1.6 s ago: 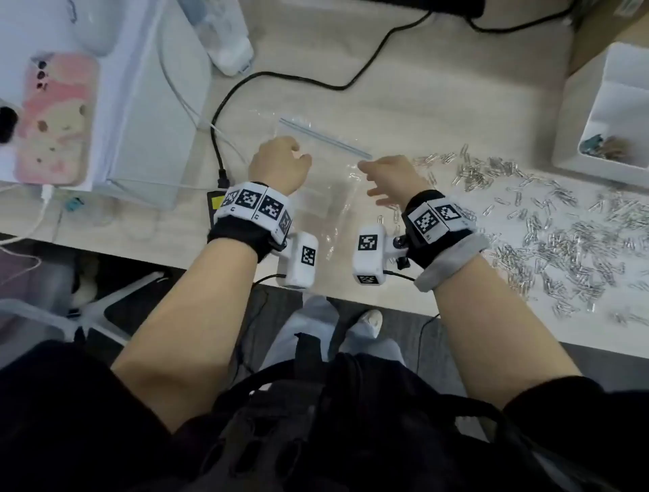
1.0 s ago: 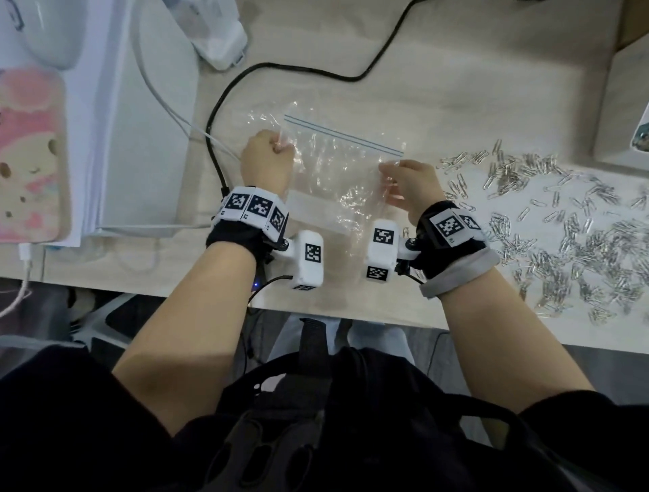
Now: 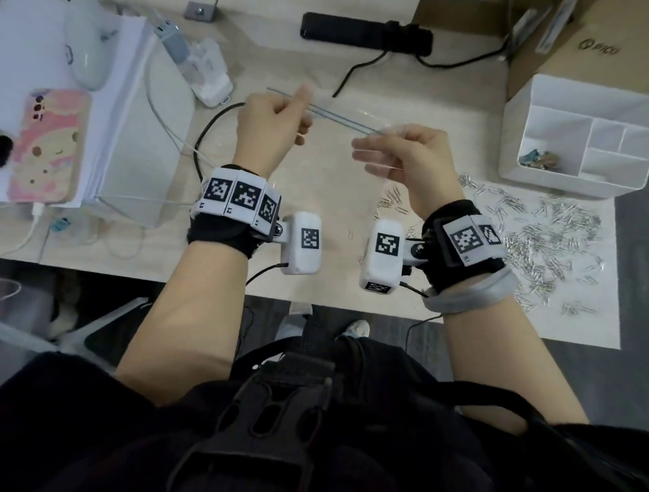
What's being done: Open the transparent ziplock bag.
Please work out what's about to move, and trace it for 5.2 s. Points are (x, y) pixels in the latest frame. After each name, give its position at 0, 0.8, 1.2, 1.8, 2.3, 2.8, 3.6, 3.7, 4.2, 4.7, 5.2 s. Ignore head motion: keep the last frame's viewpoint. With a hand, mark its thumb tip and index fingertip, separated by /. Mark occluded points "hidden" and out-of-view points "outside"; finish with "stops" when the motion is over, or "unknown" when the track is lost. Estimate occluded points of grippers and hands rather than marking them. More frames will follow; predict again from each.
transparent ziplock bag with blue seal: (330, 137) (358, 122) (353, 147) (335, 144) (335, 135) (333, 154) (344, 162) (351, 168) (415, 204) (467, 219) (503, 321)
left hand: (309, 82)/(314, 121) (363, 106)/(362, 132) (346, 145)/(347, 162) (329, 146)/(324, 161) (291, 147)/(289, 162) (322, 157)/(304, 168) (308, 150)/(300, 142) (320, 161)/(314, 152) (360, 178)/(384, 177) (422, 206)/(466, 179) (498, 310)/(507, 293)
right hand: (367, 143)/(372, 142) (354, 128)/(356, 142) (365, 158)/(363, 162) (351, 163)/(348, 176) (388, 145)/(381, 153) (336, 161)/(340, 163) (376, 171)/(372, 178) (383, 178)/(378, 187) (457, 212)/(457, 221) (495, 223)/(496, 252) (541, 355)/(523, 357)

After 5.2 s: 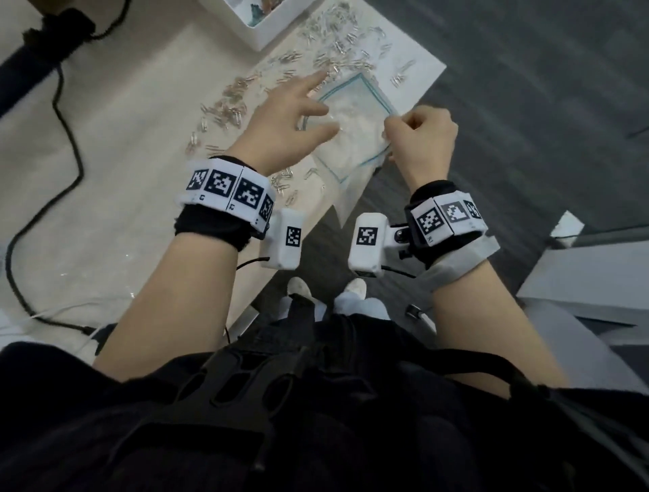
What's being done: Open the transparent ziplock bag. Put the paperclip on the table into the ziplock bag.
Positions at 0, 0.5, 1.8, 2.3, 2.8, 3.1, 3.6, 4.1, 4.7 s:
transparent ziplock bag with blue seal: (350, 132) (439, 178) (409, 220) (382, 207) (373, 211) (378, 211) (370, 218) (340, 235) (327, 235)
small bunch of silver paperclips: (287, 186) (287, 186) (287, 186) (287, 186) (287, 186) (287, 186) (287, 186) (254, 208) (263, 206)
left hand: (335, 129)/(331, 113) (430, 246)/(441, 187) (399, 226)/(397, 191) (378, 223)/(386, 191) (381, 237)/(382, 202) (388, 242)/(389, 203) (347, 198)/(339, 179) (247, 197)/(227, 175) (270, 223)/(264, 190)
right hand: (389, 121)/(386, 136) (456, 170)/(456, 187) (413, 226)/(431, 185) (353, 239)/(392, 180) (328, 244)/(390, 197) (337, 227)/(383, 206) (350, 234)/(393, 217) (328, 255)/(354, 231) (311, 253)/(331, 227)

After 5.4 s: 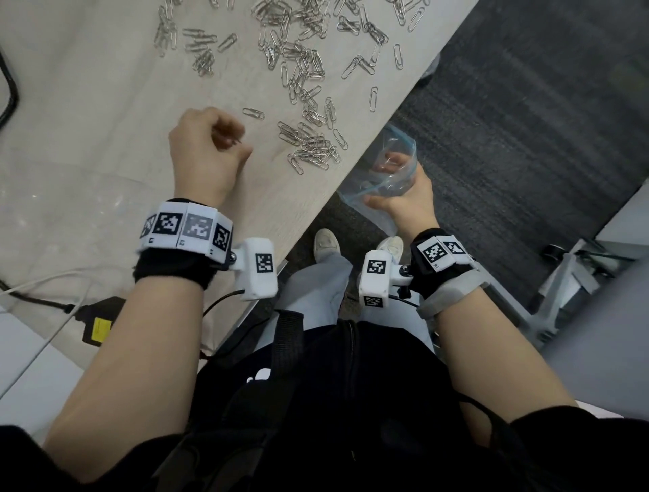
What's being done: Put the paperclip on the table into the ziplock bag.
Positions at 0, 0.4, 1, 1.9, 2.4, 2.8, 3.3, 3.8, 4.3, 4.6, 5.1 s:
transparent ziplock bag with blue seal: (379, 170) (379, 173) (379, 170) (378, 170) (379, 171) (378, 168) (383, 169) (386, 162) (389, 157) stops
small bunch of silver paperclips: (309, 145) (310, 144) (329, 141) (342, 152) (355, 154) hidden hidden hidden hidden hidden hidden
bunch of silver paperclips: (292, 49) (292, 49) (292, 49) (292, 49) (292, 49) (292, 49) (292, 49) (292, 49) (276, 56) (281, 58) (287, 57)
left hand: (251, 146)/(242, 128) (308, 159)/(293, 102) (335, 169)/(338, 108) (336, 186)/(333, 109) (354, 166)/(360, 143) (352, 138)/(359, 102) (368, 170)/(373, 164) (245, 65)/(188, 11) (255, 49)/(252, 19) (230, 10)/outside (273, 63)/(271, 40)
right hand: (359, 201)/(384, 163) (361, 203)/(386, 164) (357, 200)/(384, 161) (355, 198)/(382, 160) (354, 194)/(379, 158) (350, 191)/(375, 152) (351, 192)/(376, 153) (362, 189)/(390, 154) (361, 177)/(391, 147) stops

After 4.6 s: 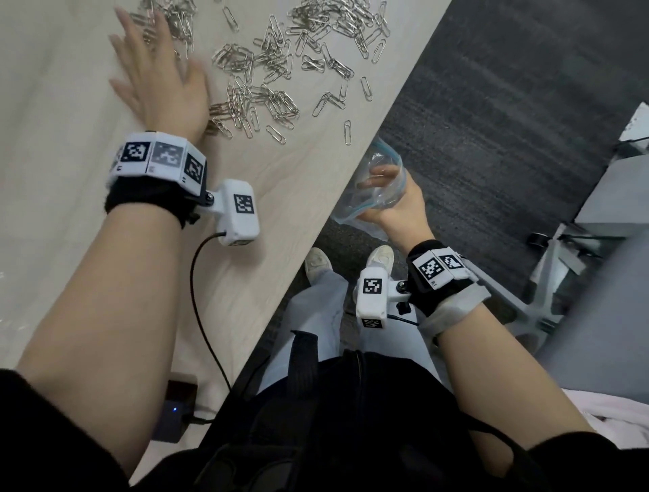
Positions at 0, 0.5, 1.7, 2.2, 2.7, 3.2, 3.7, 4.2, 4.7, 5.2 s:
bunch of silver paperclips: (248, 101) (254, 104) (290, 133) (320, 150) (318, 169) (329, 179) (306, 181) (336, 191) (330, 191) (342, 188)
left hand: (189, 62)/(156, 9) (241, 112)/(237, 88) (313, 159)/(297, 104) (335, 189)/(329, 104) (341, 180)/(337, 161) (348, 186)/(348, 176) (316, 216)/(313, 144) (341, 199)/(348, 174) (328, 227)/(318, 146) (340, 208)/(348, 169)
right hand: (345, 207)/(371, 173) (347, 212)/(371, 177) (352, 219)/(373, 184) (351, 216)/(375, 181) (348, 218)/(373, 181) (345, 217)/(372, 183) (341, 225)/(368, 187) (343, 220)/(369, 184) stops

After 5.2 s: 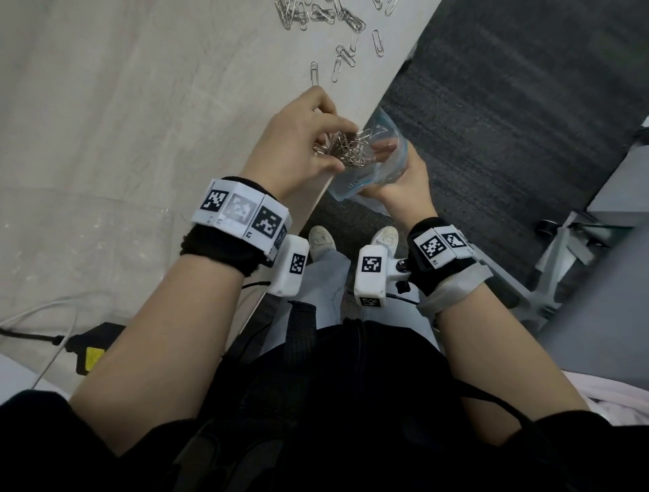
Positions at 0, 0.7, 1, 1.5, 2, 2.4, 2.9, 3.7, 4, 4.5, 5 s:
transparent ziplock bag with blue seal: (373, 160) (370, 161) (374, 161) (378, 151) (376, 150) (371, 159) (375, 157) (396, 118) (400, 115) (403, 118) (402, 125)
bunch of silver paperclips: (347, 147) (342, 155) (359, 154) hidden hidden hidden hidden hidden hidden hidden hidden
large bunch of silver paperclips: (316, 12) (316, 12) (316, 12) (316, 12) (316, 12) (316, 12) (316, 12) (316, 12) (316, 12) outside outside
left hand: (345, 170)/(354, 129) (330, 170)/(330, 123) (360, 166)/(364, 148) (318, 92)/(311, 67) (352, 132)/(356, 117) (290, 164)/(286, 144) (335, 104)/(344, 94) outside outside outside outside
right hand: (347, 180)/(371, 149) (349, 184)/(372, 151) (352, 176)/(373, 147) (353, 171)/(379, 139) (356, 163)/(379, 136) (353, 176)/(372, 147) (359, 168)/(377, 142) (373, 134)/(395, 106) (376, 129)/(401, 100) (382, 141)/(406, 108) (380, 150)/(406, 115)

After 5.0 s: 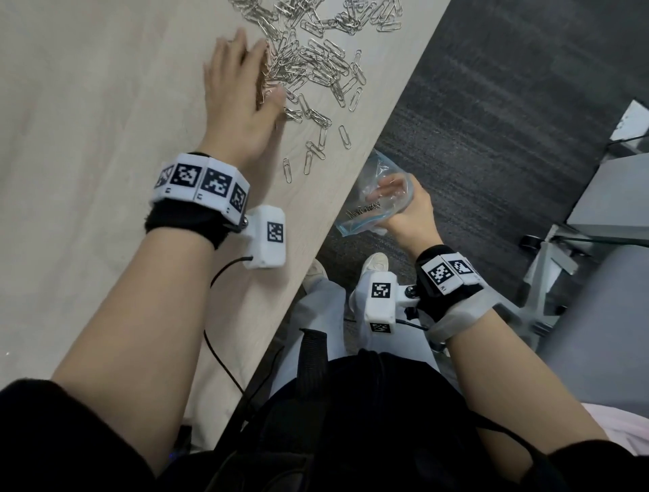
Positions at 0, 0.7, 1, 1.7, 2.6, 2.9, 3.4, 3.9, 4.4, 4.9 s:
transparent ziplock bag with blue seal: (376, 196) (378, 199) (375, 200) (368, 208) (370, 215) (368, 214) (366, 218) (364, 218) (362, 215) (359, 214)
large bunch of silver paperclips: (299, 73) (327, 127) (310, 141) (289, 158) (292, 167) (284, 168) (312, 184) (316, 187) (339, 197) (327, 202)
left hand: (278, 85)/(258, 40) (357, 164)/(356, 112) (333, 158)/(335, 146) (306, 224)/(289, 130) (313, 175)/(309, 160) (302, 230)/(301, 146) (331, 213)/(331, 191) (314, 240)/(319, 168) (337, 226)/(347, 196) (337, 228)/(336, 184)
right hand: (357, 219)/(379, 186) (364, 220)/(385, 188) (360, 224)/(384, 190) (350, 230)/(375, 200) (356, 239)/(380, 207) (355, 238)/(379, 207) (354, 237)/(376, 205) (341, 239)/(366, 203) (340, 233)/(366, 199) (340, 232)/(363, 200)

